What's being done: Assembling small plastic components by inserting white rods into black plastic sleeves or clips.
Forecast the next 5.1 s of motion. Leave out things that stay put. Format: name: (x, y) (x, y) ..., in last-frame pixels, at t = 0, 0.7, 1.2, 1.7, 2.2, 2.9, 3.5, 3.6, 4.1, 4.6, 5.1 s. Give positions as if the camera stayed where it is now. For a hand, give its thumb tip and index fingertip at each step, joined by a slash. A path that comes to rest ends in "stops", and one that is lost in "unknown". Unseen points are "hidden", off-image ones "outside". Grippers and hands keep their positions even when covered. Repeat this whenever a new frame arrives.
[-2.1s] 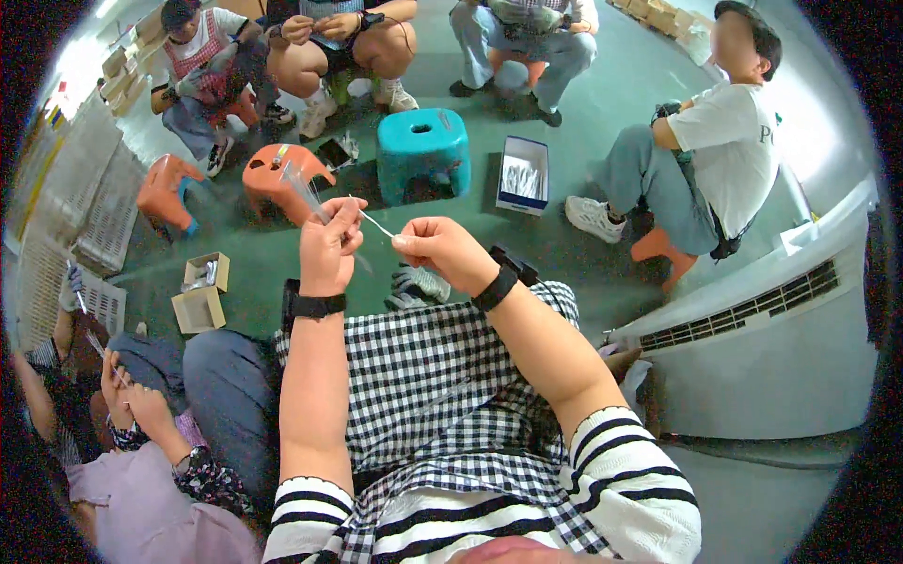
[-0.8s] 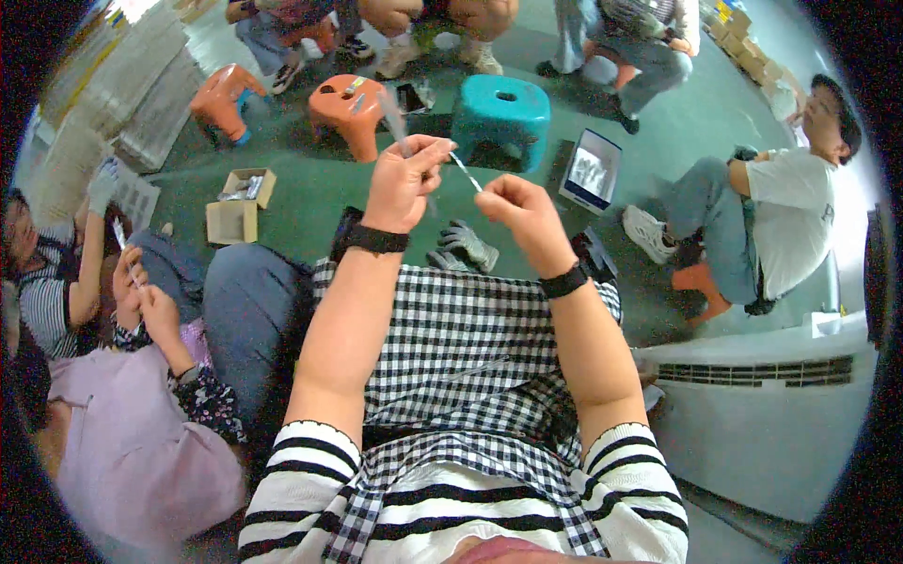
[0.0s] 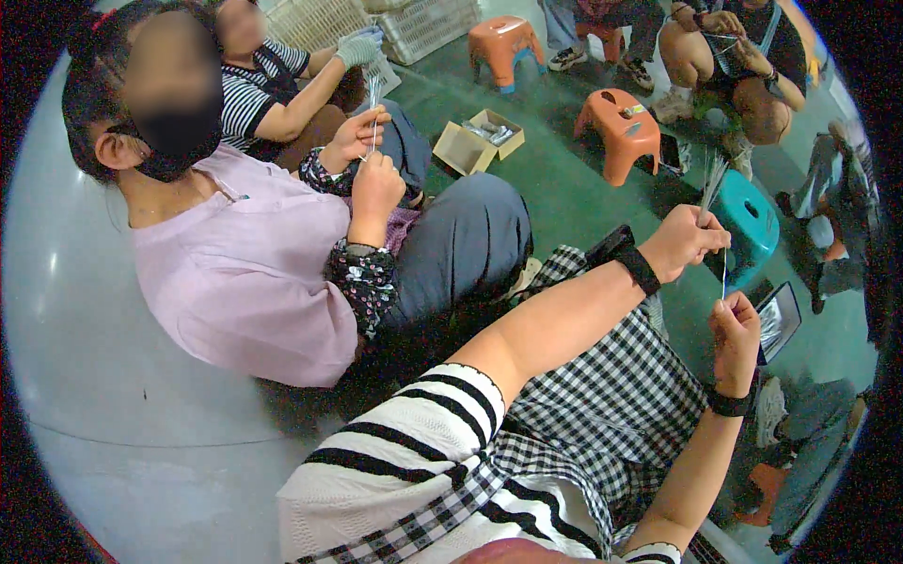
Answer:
bundle of thin silvery strips: (703, 214) hidden hidden hidden hidden hidden (710, 236) (719, 245) (730, 278) (715, 272) (715, 266)
thin silvery strip: (725, 274) (719, 249) hidden hidden hidden hidden hidden hidden hidden hidden hidden
left hand: (728, 239)/(719, 241) (720, 229)/(717, 231) (726, 217)/(719, 228) (710, 192)/(703, 204) (713, 194)/(705, 206) (712, 194)/(711, 211) (725, 227)/(729, 240) (733, 242)/(735, 256) (735, 285)/(731, 295) (724, 280)/(723, 291) (733, 272)/(729, 284)
right hand: (719, 300)/(724, 314) (721, 285)/(718, 291) (736, 286)/(733, 303) (728, 359)/(731, 361) (645, 435)/(650, 427) (635, 428)/(634, 422) (737, 311)/(738, 307) (755, 292)/(754, 289) (750, 284)/(745, 278) (773, 292)/(768, 291) (755, 283)/(751, 284)

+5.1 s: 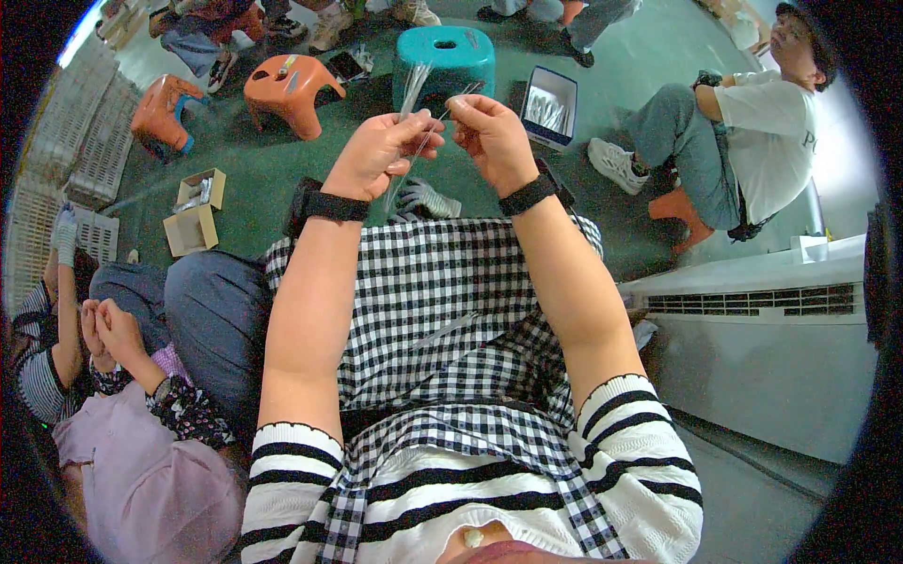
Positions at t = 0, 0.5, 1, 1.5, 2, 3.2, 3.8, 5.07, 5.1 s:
bundle of thin silvery strips: (402, 127) (395, 123) (395, 122) (402, 122) (374, 124) (377, 116) (355, 119) (361, 115) (361, 115)
thin silvery strip: (443, 116) (436, 105) (436, 105) (448, 112) (448, 94) (427, 115) (424, 94) (418, 116) (419, 114)
left hand: (423, 114)/(433, 126) (421, 115)/(427, 126) (420, 116)/(428, 126) (431, 122)/(432, 134) (406, 127)/(403, 138) (407, 110)/(405, 116) (374, 86)/(383, 94) (395, 97)/(403, 105) (395, 97)/(403, 105)
right hand: (458, 100)/(456, 104) (452, 105)/(457, 76) (451, 107)/(450, 79) (475, 91)/(473, 93) (492, 90)/(509, 76) (454, 110)/(454, 107) (451, 110)/(454, 109) (434, 134)/(438, 142) (440, 127)/(441, 136)

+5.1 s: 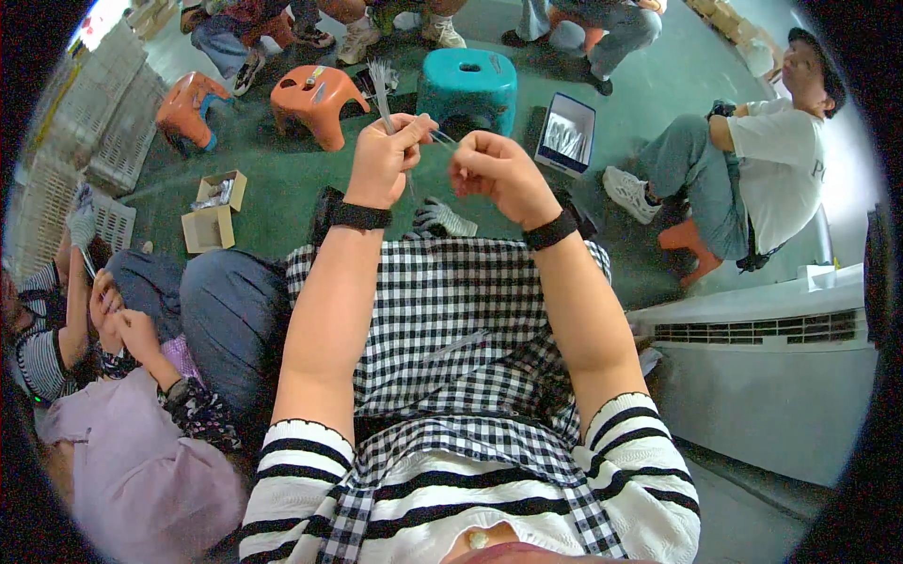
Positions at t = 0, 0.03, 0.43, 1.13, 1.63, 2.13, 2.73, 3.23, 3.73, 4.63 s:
bundle of thin silvery strips: (391, 133) (391, 133) (383, 129) stops
thin silvery strip: (444, 138) (446, 137) (440, 141) (434, 138) (430, 139) (432, 145) (430, 150) (434, 147) (431, 144) (434, 138)
left hand: (424, 118)/(430, 127) (424, 118)/(431, 127) (417, 114)/(424, 123) (417, 114)/(416, 125) (415, 112)/(415, 125) (417, 117)/(415, 130) (414, 117)/(412, 130) (416, 117)/(417, 129) (408, 115)/(412, 124) (416, 116)/(418, 120)
right hand: (459, 157)/(462, 165) (465, 151)/(466, 159) (459, 156)/(466, 163) (456, 148)/(457, 156) (450, 160)/(456, 169) (451, 157)/(447, 160) (443, 167)/(446, 176) (443, 166)/(451, 172) (444, 168)/(458, 175) (450, 161)/(457, 170)

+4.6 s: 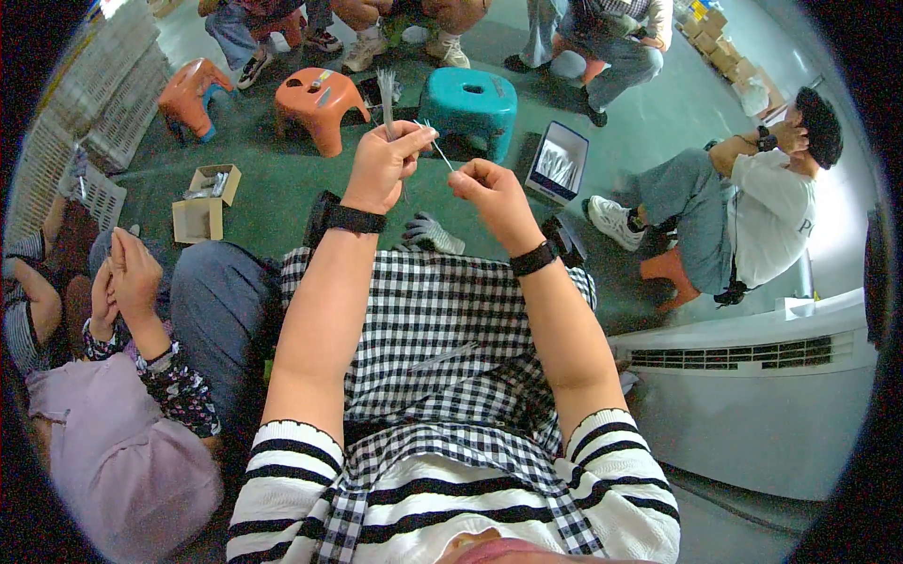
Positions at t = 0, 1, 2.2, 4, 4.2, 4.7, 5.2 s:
bundle of thin silvery strips: (391, 135) (381, 133) (378, 130) (352, 131) (388, 139) (379, 134) hidden
thin silvery strip: (442, 155) (439, 152) (437, 151) (432, 154) (437, 165) (432, 162) (538, 152)
left hand: (428, 132)/(428, 136) (418, 126)/(420, 130) (411, 118)/(417, 122) (384, 113)/(388, 119) (419, 125)/(420, 135) (413, 127)/(419, 136) (408, 104)/(425, 120)
right hand: (454, 178)/(459, 187) (461, 174)/(459, 185) (453, 184)/(468, 185) (447, 190)/(461, 189) (449, 193)/(462, 192) (448, 191)/(451, 196) (549, 175)/(550, 180)

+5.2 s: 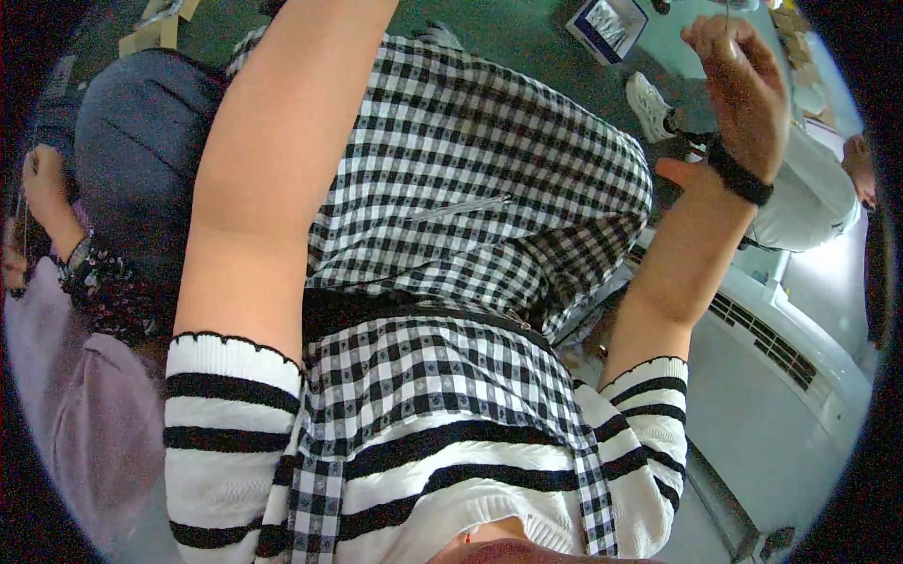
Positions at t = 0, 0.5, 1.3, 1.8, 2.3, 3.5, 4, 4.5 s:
small bunch of assembled silvery strips: (461, 209) (461, 209) (505, 196) (469, 188) (470, 189) (459, 185) (454, 207) (447, 199)
right hand: (735, 49)/(724, 51) (517, 217)/(518, 199) (516, 206)/(515, 192) (499, 206)/(492, 190) (497, 216)/(501, 197) (485, 203)/(496, 192) (482, 219)/(491, 213) (473, 213)/(476, 202)

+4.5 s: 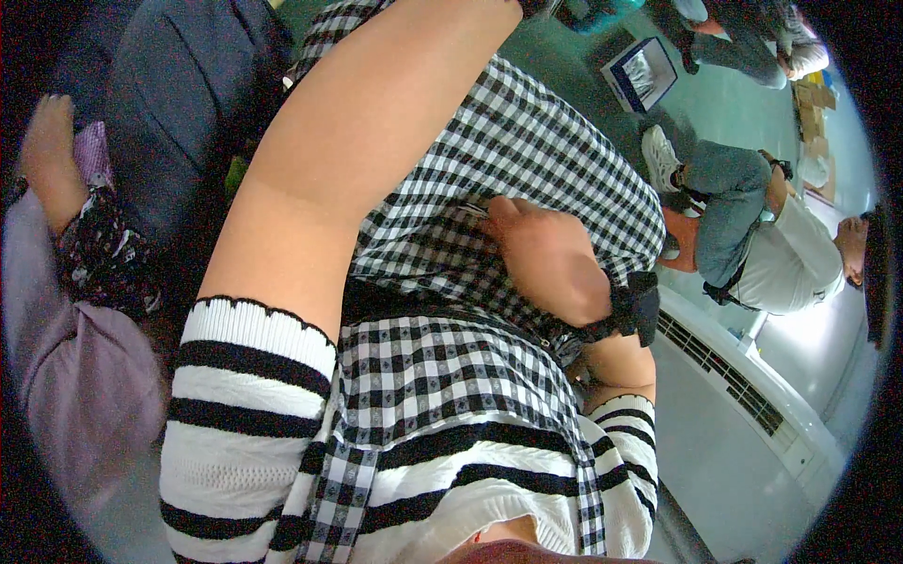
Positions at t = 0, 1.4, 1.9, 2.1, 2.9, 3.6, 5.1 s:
small bunch of assembled silvery strips: (483, 211) (476, 216) (481, 218) (482, 217) (479, 214) (504, 222) hidden
right hand: (502, 229)/(506, 219) (496, 226)/(495, 207) (505, 231)/(504, 218) (507, 231)/(506, 219) (499, 228)/(502, 212) (596, 169)/(611, 154) (571, 48)/(568, 56)

